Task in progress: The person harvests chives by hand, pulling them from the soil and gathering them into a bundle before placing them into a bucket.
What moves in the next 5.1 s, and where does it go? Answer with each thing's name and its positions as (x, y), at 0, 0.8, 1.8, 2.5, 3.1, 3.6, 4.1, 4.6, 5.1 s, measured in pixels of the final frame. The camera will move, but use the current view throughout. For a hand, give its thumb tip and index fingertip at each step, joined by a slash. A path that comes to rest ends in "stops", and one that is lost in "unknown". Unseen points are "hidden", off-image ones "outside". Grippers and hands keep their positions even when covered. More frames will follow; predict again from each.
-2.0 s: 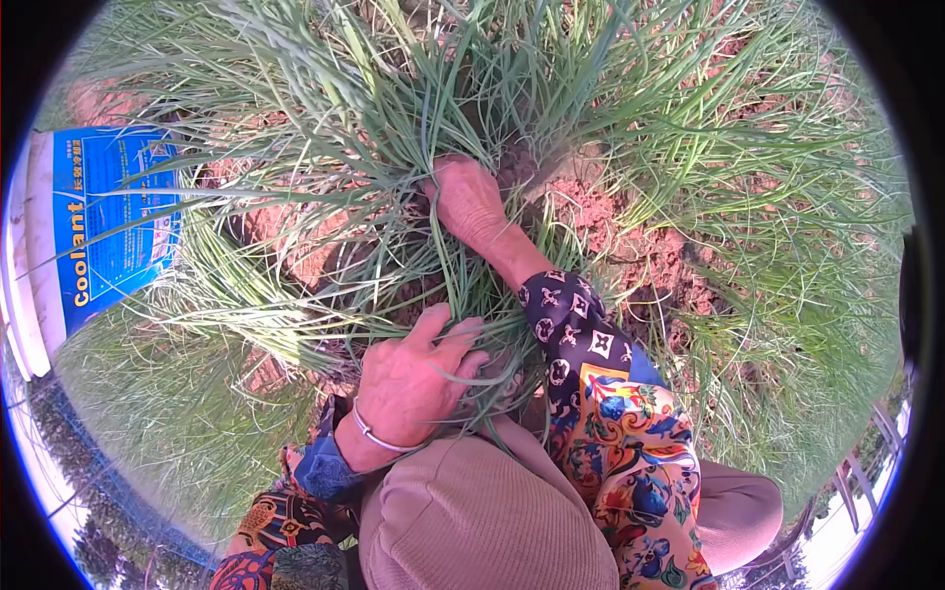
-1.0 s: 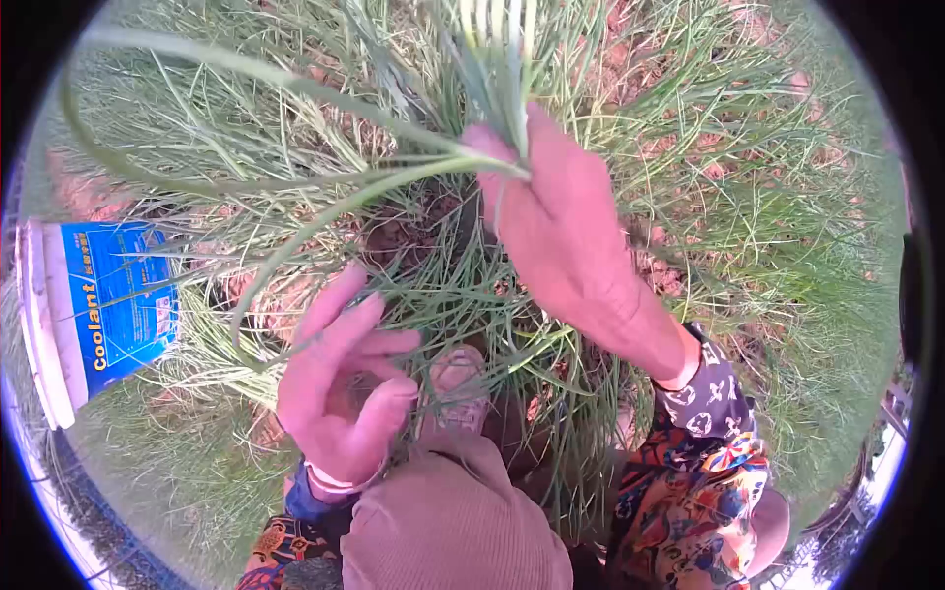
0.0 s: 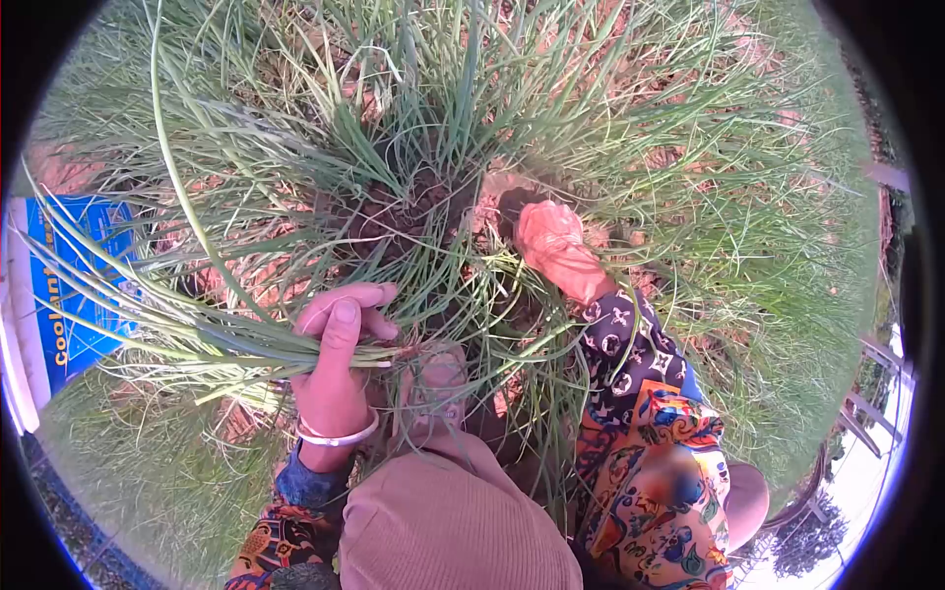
large bundle of green chives: (236, 336) (257, 339) (281, 302) (270, 305) (273, 298) (279, 309) (279, 278) stops
left hand: (342, 301)/(372, 293) (383, 309)/(407, 304) (426, 322)/(433, 268) (382, 303)/(399, 282) (387, 300)/(403, 282) (407, 308)/(411, 275) (402, 286)/(427, 281) (393, 284)/(412, 281) (391, 282)/(410, 280)
right hand: (521, 228)/(527, 226) (582, 201)/(587, 209) (437, 355)/(447, 335) (586, 188)/(594, 182) (551, 164)/(565, 158) (714, 152)/(693, 150) (608, 182)/(602, 196) (581, 167)/(585, 159) (612, 124)/(606, 125)

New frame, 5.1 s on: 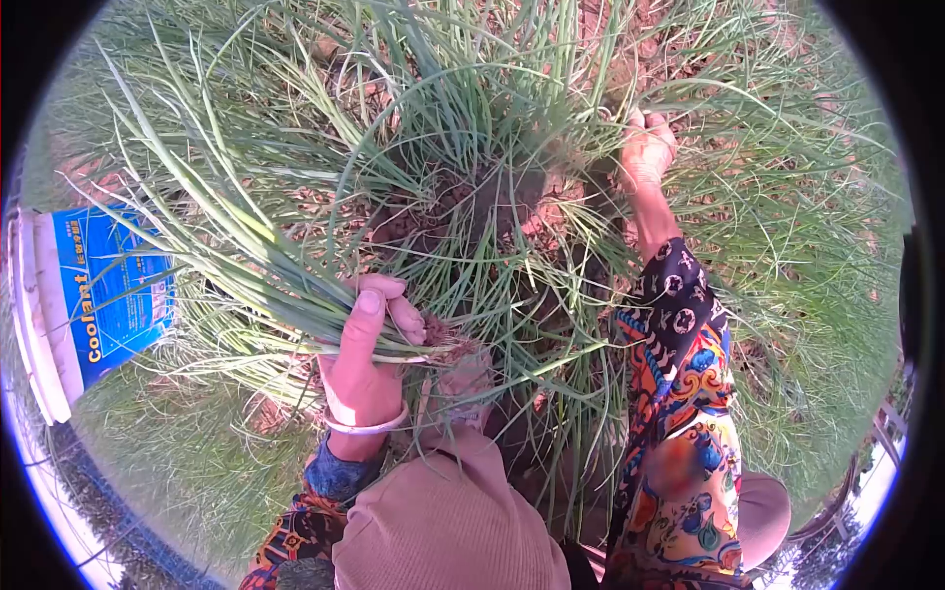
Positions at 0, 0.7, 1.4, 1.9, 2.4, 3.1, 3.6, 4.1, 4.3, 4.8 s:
large bundle of green chives: (266, 283) (236, 302) (252, 303) (259, 307) (269, 296) (289, 289) (265, 304) (271, 301) (261, 299) (260, 298)
left hand: (367, 286)/(391, 282) (336, 310)/(355, 297) (362, 318)/(369, 306) (370, 317)/(384, 304) (381, 310)/(392, 296) (429, 327)/(413, 277) (384, 302)/(393, 295) (387, 298)/(393, 291) (376, 301)/(383, 293) (376, 301)/(384, 299)
right hand: (632, 107)/(627, 108) (541, 182)/(524, 194) (567, 151)/(573, 162) (513, 164)/(523, 155) (524, 150)/(531, 140) (445, 339)/(452, 312) (566, 147)/(564, 150) (582, 155)/(579, 158) (572, 132)/(582, 137) (575, 123)/(575, 126)

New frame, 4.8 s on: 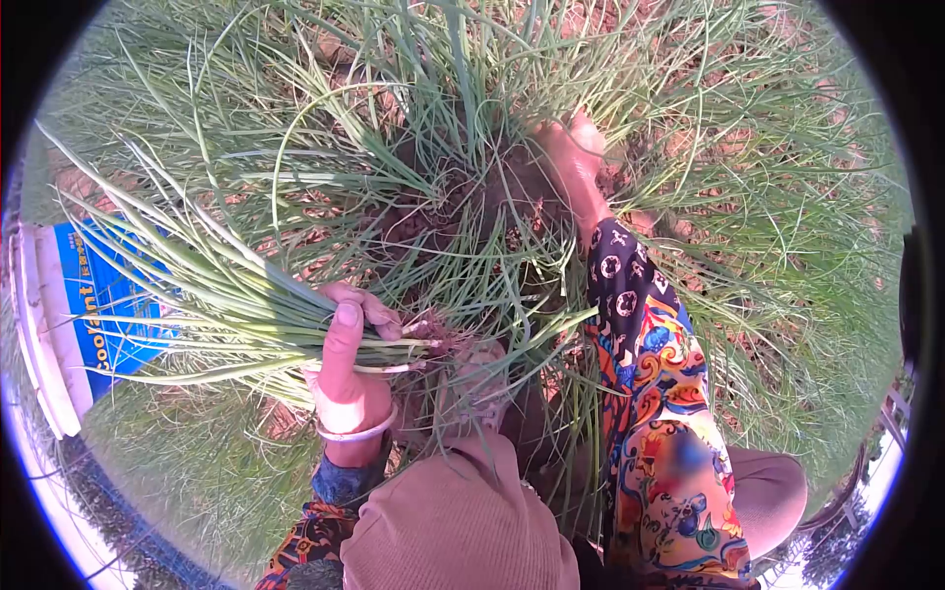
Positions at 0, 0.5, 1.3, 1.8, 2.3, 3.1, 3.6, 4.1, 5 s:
large bundle of green chives: (244, 305) (248, 313) (249, 305) (261, 321) (254, 321) (260, 314) (259, 312) (266, 309) (247, 305)
left hand: (346, 303)/(357, 302) (377, 326)/(364, 278) (354, 308)/(352, 296) (382, 315)/(377, 300) (378, 317)/(374, 301) (382, 318)/(374, 301) (377, 316)/(369, 299) (385, 315)/(378, 298) (364, 311)/(360, 296)
right hand: (555, 119)/(557, 122) (487, 182)/(496, 182) (493, 165)/(492, 158) (520, 131)/(524, 126) (525, 118)/(529, 117) (531, 121)/(536, 108) (518, 121)/(510, 116) (515, 116)/(521, 117) (496, 112)/(505, 112)

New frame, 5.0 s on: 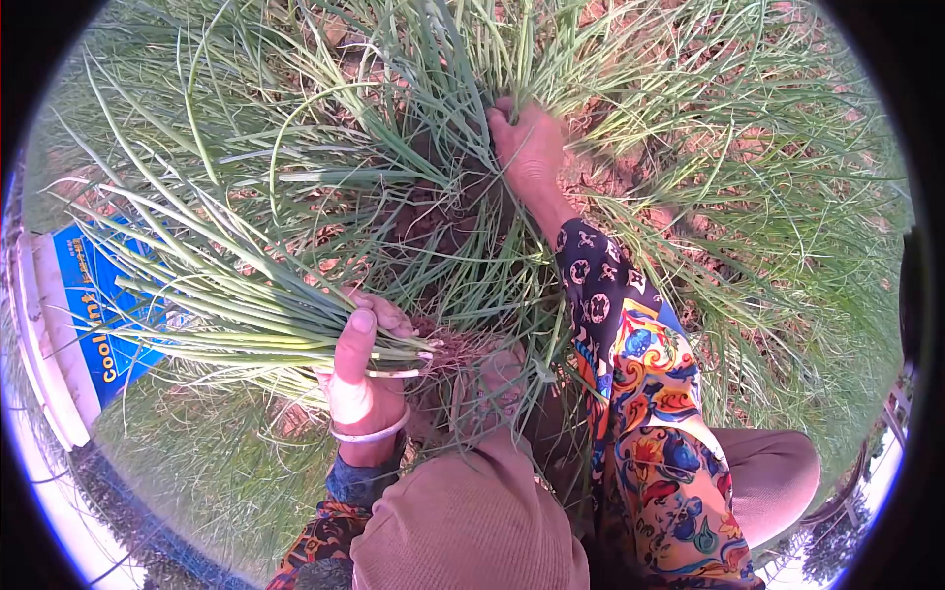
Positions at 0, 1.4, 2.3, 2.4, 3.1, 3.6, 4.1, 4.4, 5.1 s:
large bundle of green chives: (254, 310) (235, 344) stops
small bundle of green chives: hidden hidden (476, 117) (479, 109) (476, 110) (681, 134) (539, 72) (496, 82) (533, 35)
left hand: (362, 311)/(359, 298) (270, 378)/(261, 369) (355, 313)/(344, 297) (361, 312)/(348, 293) (316, 322)/(300, 303) (447, 274)/(405, 205) (455, 183)/(443, 172) (458, 188)/(435, 174) (545, 230)/(557, 207)
right hand: (495, 111)/(504, 110) (514, 165)/(521, 163) (479, 206)/(477, 198) (484, 198)/(487, 190) (477, 194)/(483, 181) (605, 161)/(586, 146) (513, 173)/(508, 162) (504, 176)/(503, 161) (468, 105)/(443, 96)

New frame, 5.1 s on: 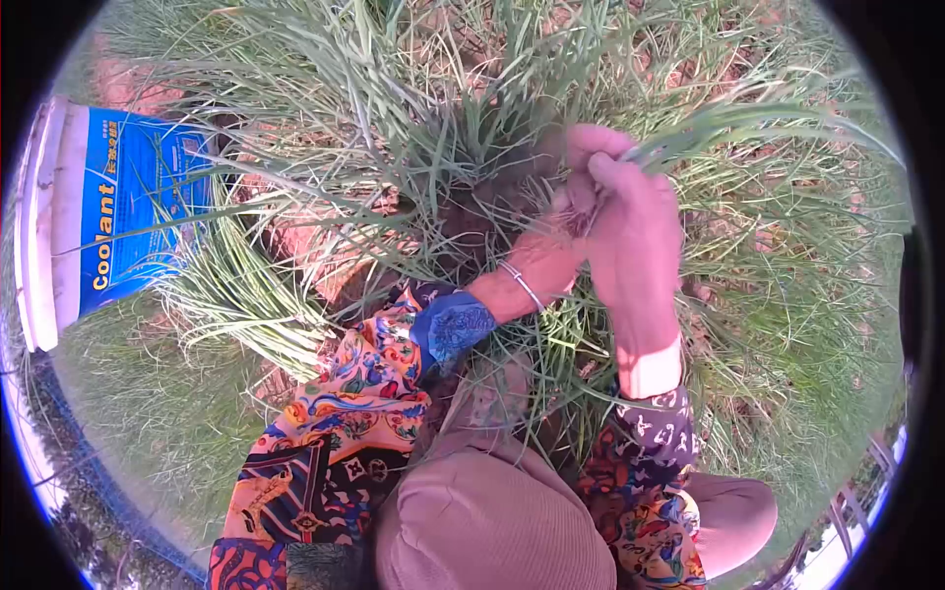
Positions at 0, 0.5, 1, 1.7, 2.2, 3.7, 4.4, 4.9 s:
small bundle of green chives: (701, 133) (566, 81) (623, 88) (594, 88) (523, 77) (471, 114) (470, 122) (475, 121)
left hand: (584, 255)/(600, 238) (570, 279)/(585, 257) (559, 284)/(577, 257) (524, 201)/(500, 145) (470, 236)/(465, 197) (454, 200)/(447, 186) (449, 187)/(441, 178) (451, 192)/(438, 175)
right hand: (637, 154)/(605, 131) (533, 145)/(538, 135) (561, 135)/(556, 134) (518, 142)/(505, 146) (504, 126)/(516, 119) (485, 180)/(490, 170) (483, 190)/(491, 181) (486, 188)/(492, 180)

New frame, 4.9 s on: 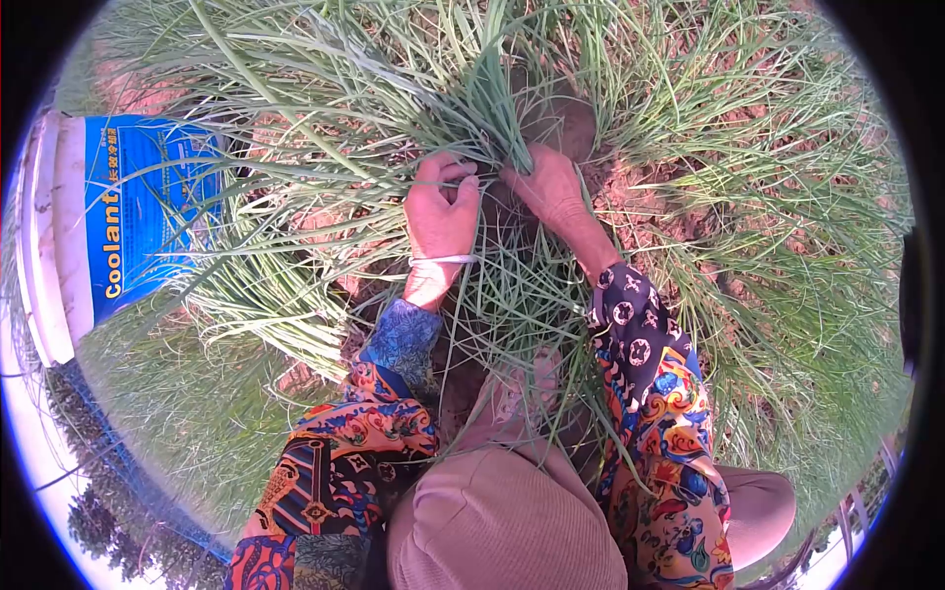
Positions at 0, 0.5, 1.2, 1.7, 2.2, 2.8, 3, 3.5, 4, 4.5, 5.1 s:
small bundle of green chives: (495, 100) (499, 101) (480, 89) (485, 73) (233, 405) (252, 288) stops
handful of chive stalks: hidden hidden hidden hidden hidden hidden hidden (429, 153) (442, 142) (546, 119) (400, 159)
left hand: (471, 179)/(456, 160) (488, 190)/(476, 159) (503, 236)/(518, 214) (510, 281)/(531, 245) (265, 381)/(289, 327) (254, 333)/(231, 323) (292, 334)/(267, 314) (503, 338)/(504, 302) (509, 338)/(511, 303) (512, 344)/(514, 308) (512, 346)/(514, 311)
right hand: (509, 173)/(515, 163) (513, 167)/(507, 161) (487, 145)/(491, 135) (486, 130)/(493, 118) (364, 400)/(343, 361) (501, 206)/(497, 203) (515, 235)/(508, 229) (477, 211)/(480, 207) (473, 196)/(480, 188) (501, 174)/(507, 164) (443, 212)/(446, 197)

